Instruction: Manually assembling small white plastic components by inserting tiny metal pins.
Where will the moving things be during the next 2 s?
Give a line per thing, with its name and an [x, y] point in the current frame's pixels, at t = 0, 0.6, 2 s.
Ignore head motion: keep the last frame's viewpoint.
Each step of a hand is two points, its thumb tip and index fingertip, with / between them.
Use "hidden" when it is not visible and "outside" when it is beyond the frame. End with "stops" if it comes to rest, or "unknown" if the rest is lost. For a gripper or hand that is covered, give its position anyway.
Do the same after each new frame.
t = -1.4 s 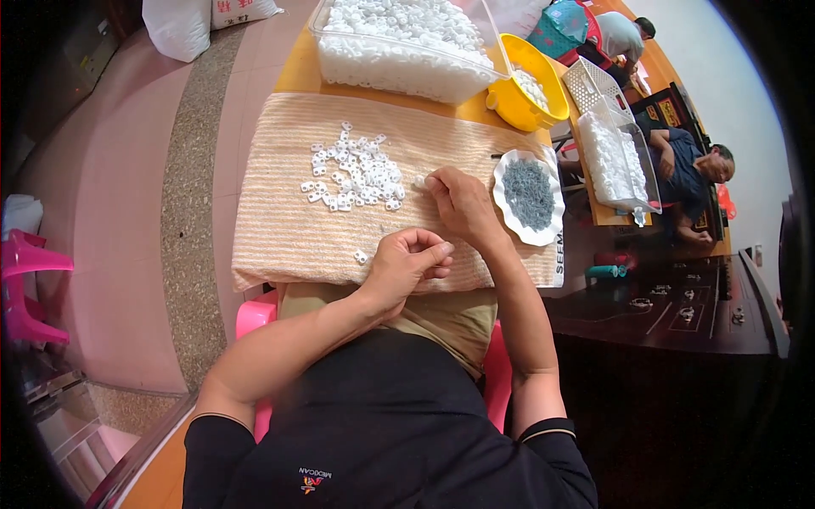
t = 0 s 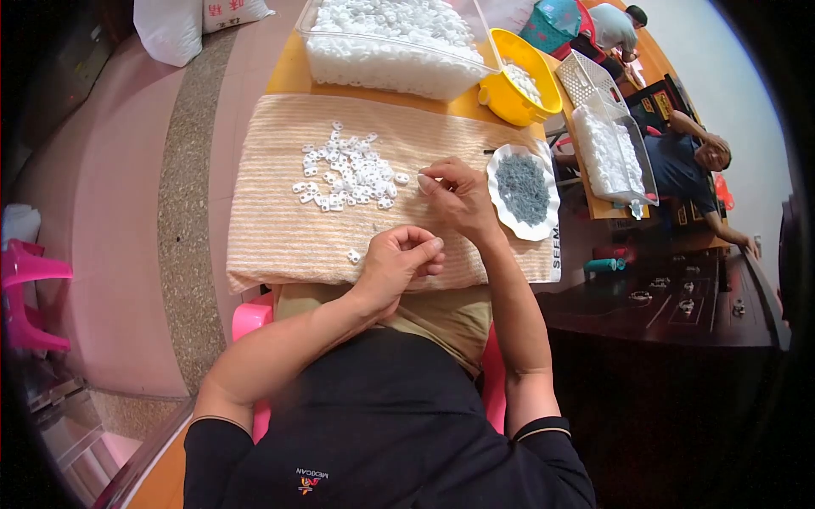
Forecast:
left hand: [437, 242]/[435, 243] [426, 227]/[429, 225] [425, 237]/[428, 230]
right hand: [426, 182]/[425, 177] [437, 228]/[429, 220] [506, 213]/[515, 201]

